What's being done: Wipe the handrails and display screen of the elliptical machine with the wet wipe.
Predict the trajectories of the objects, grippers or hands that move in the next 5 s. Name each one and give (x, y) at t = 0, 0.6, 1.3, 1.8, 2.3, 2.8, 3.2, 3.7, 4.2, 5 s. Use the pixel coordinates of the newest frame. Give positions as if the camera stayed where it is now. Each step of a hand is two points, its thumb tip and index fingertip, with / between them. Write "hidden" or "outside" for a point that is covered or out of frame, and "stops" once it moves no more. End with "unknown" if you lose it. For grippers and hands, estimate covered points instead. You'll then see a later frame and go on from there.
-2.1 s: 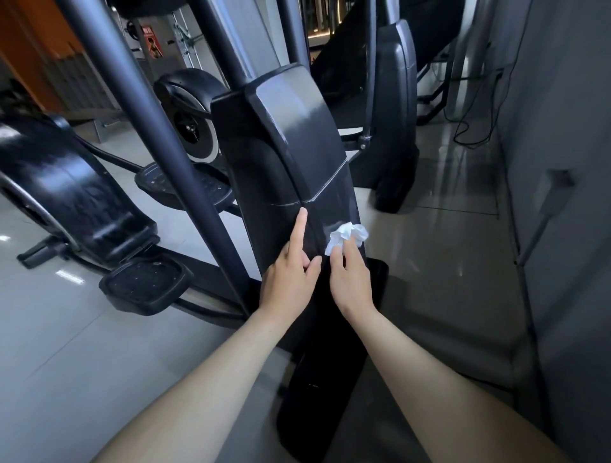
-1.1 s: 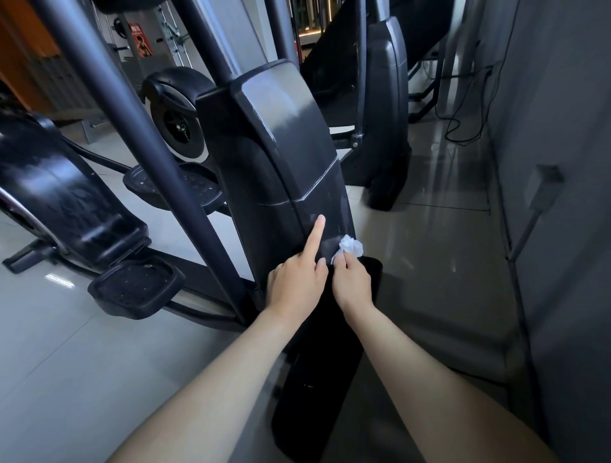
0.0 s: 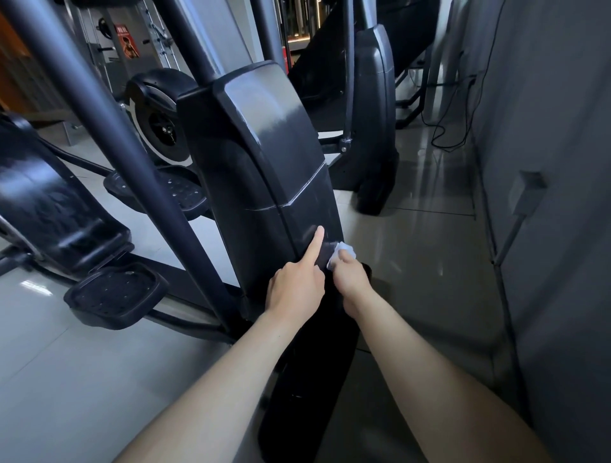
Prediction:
white wet wipe: (342, 252) (337, 214) (337, 233) (344, 250) (349, 261) (353, 276) (351, 310) (346, 320) (343, 309) (318, 257)
crumpled white wet wipe: hidden hidden hidden hidden (318, 362) hidden hidden hidden (291, 359) (288, 345)
left hand: (312, 268)/(318, 225) (314, 275)/(320, 233) (314, 286)/(323, 257) (321, 296)/(328, 260) (328, 312)/(334, 271) (329, 311)/(338, 297) (327, 312)/(337, 300) (327, 317)/(338, 309) (308, 302)/(311, 325) (298, 286)/(250, 279)
right hand: (336, 264)/(334, 266) (331, 232)/(333, 241) (328, 259)/(317, 239) (334, 265)/(327, 268) (340, 272)/(334, 276) (344, 288)/(337, 296) (341, 317)/(333, 320) (337, 331)/(331, 337) (336, 326)/(334, 330) (301, 269)/(315, 259)

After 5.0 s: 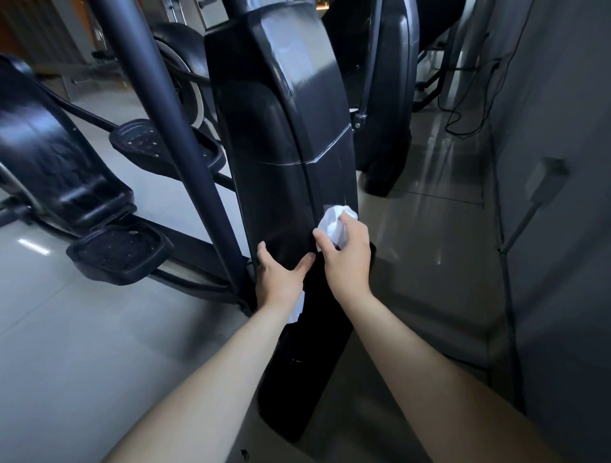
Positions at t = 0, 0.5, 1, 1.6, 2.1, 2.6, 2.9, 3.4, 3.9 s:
white wet wipe: (335, 222) (331, 226) (335, 268) (335, 258) (342, 209) (343, 217) (344, 208) (334, 266) (330, 301)
crumpled white wet wipe: (297, 307) (298, 314) (303, 329) (304, 324) (309, 300) (310, 300) (311, 301) (304, 317) (292, 360)
left hand: (312, 250)/(262, 241) (311, 255)/(264, 247) (316, 273)/(268, 265) (319, 272)/(269, 264) (318, 243)/(264, 243) (316, 243)/(263, 245) (316, 243)/(264, 245) (310, 266)/(268, 248) (302, 306)/(292, 297)
right hand: (318, 233)/(331, 224) (316, 233)/(332, 219) (317, 271)/(336, 273) (317, 261)/(333, 262) (340, 217)/(347, 224) (340, 228)/(340, 218) (338, 220)/(341, 212) (314, 276)/(335, 270) (321, 301)/(332, 303)

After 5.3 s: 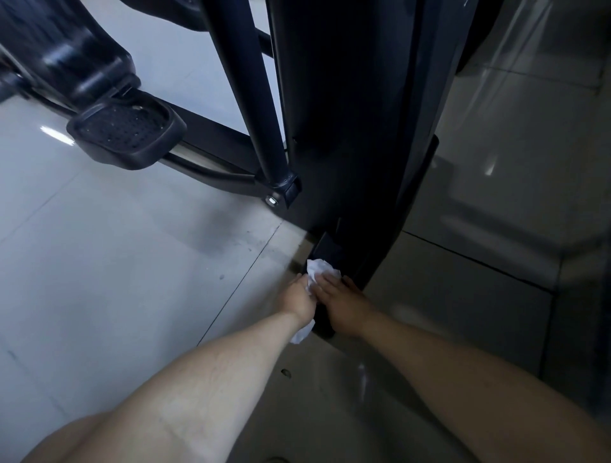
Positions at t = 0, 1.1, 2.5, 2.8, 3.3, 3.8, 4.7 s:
white wet wipe: (322, 271) (305, 253) (328, 283) (356, 261) (323, 243) (371, 215) hidden
crumpled white wet wipe: (303, 332) (294, 332) (295, 336) (291, 337) (292, 334) (337, 278) hidden
left hand: (311, 289)/(316, 284) (298, 297)/(305, 276) (304, 295)/(306, 278) (293, 299)/(301, 276) (299, 293)/(311, 284) (367, 228)/(377, 216) unknown
right hand: (330, 307)/(311, 279) (308, 285)/(300, 261) (331, 312)/(324, 284) (341, 296)/(353, 266) (324, 270)/(320, 246) (381, 228)/(369, 220) unknown

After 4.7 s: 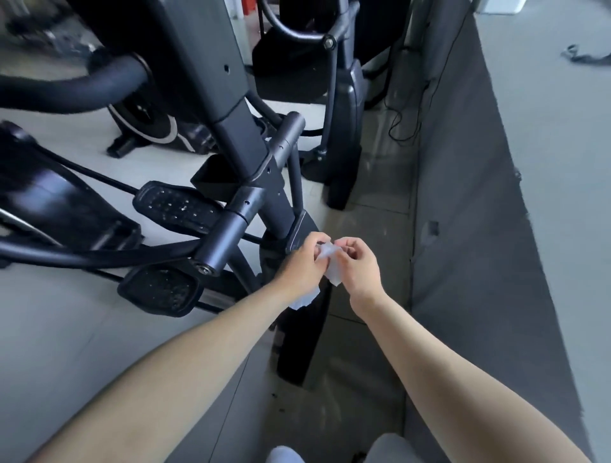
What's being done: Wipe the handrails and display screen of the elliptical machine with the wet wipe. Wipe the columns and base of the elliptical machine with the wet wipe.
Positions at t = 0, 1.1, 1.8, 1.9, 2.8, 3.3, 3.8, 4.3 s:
white wet wipe: (330, 261) (301, 227) (295, 225) (299, 209) (293, 120) (280, 123) (292, 122) (323, 161)
crumpled white wet wipe: (305, 299) (291, 264) (278, 280) (282, 268) (291, 153) (289, 152) (321, 146) (354, 182)
left hand: (326, 253)/(329, 242) (297, 235)/(298, 234) (277, 246)/(279, 241) (288, 233)/(290, 229) (284, 122)/(286, 128) (275, 120)/(278, 130) (289, 125)/(283, 124) (322, 162)/(314, 171)
right hand: (339, 254)/(335, 248) (294, 232)/(291, 230) (298, 222)/(298, 227) (303, 208)/(303, 208) (300, 110)/(292, 110) (279, 109)/(278, 126) (292, 111)/(293, 118) (316, 151)/(317, 152)

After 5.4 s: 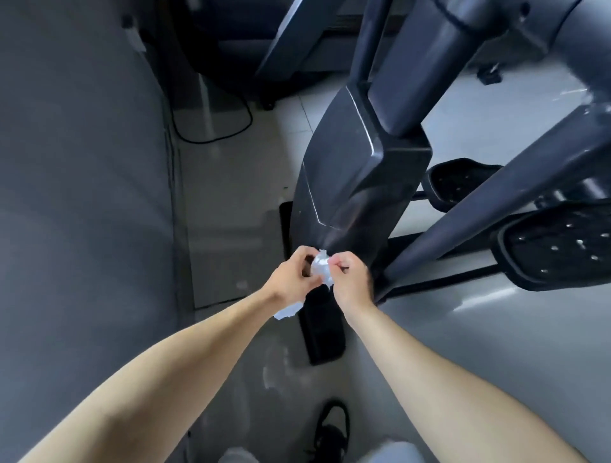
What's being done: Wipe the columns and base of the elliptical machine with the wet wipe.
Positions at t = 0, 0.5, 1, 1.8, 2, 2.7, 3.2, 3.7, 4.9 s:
white wet wipe: (322, 267) (308, 261) (305, 282) (334, 319) (322, 314) (322, 319) (324, 309) (328, 305) (307, 310)
crumpled white wet wipe: (288, 310) hidden hidden (293, 347) (297, 353) hidden hidden hidden (290, 344)
left hand: (320, 275)/(319, 261) (310, 256)/(303, 259) (307, 277)/(296, 282) (300, 322)/(303, 314) (306, 327)/(308, 321) (309, 322)/(308, 315) (302, 326)/(309, 311) (302, 324)/(310, 307) (296, 322)/(298, 323)
right hand: (337, 267)/(328, 263) (334, 275)/(328, 271) (328, 278)/(325, 281) (329, 322)/(329, 321) (323, 332)/(318, 313) (329, 344)/(323, 316) (325, 332)/(323, 306) (333, 324)/(328, 303) (313, 331)/(309, 308)

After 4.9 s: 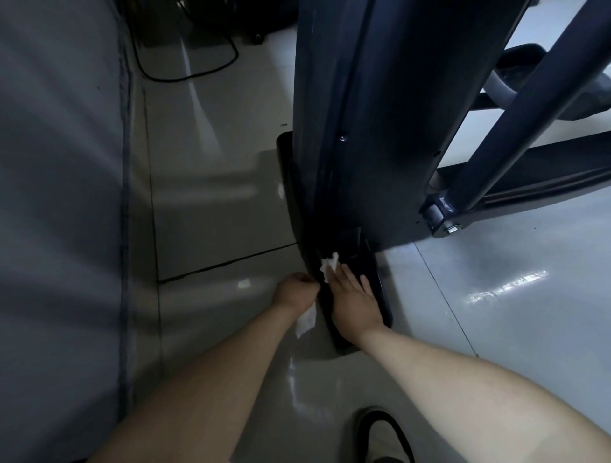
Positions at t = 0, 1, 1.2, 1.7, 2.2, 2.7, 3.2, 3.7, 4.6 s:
white wet wipe: (330, 264) (346, 331) (369, 315) (384, 304) (379, 280) (367, 266) (346, 319) (363, 282) (471, 187)
crumpled white wet wipe: (305, 321) (317, 337) (311, 344) (312, 344) (312, 343) (312, 343) (315, 341) (339, 327) hidden
left hand: (314, 284)/(317, 287) (338, 311)/(342, 278) (336, 313)/(342, 280) (330, 309)/(343, 280) (327, 308)/(343, 279) (326, 305)/(340, 278) (331, 303)/(339, 278) (365, 282)/(366, 270) (462, 173)/(492, 178)
right hand: (341, 297)/(333, 261) (346, 343)/(340, 341) (376, 326)/(363, 311) (375, 313)/(377, 320) (391, 291)/(386, 266) (372, 287)/(375, 254) (359, 348)/(352, 313) (368, 289)/(356, 282) (489, 200)/(466, 206)

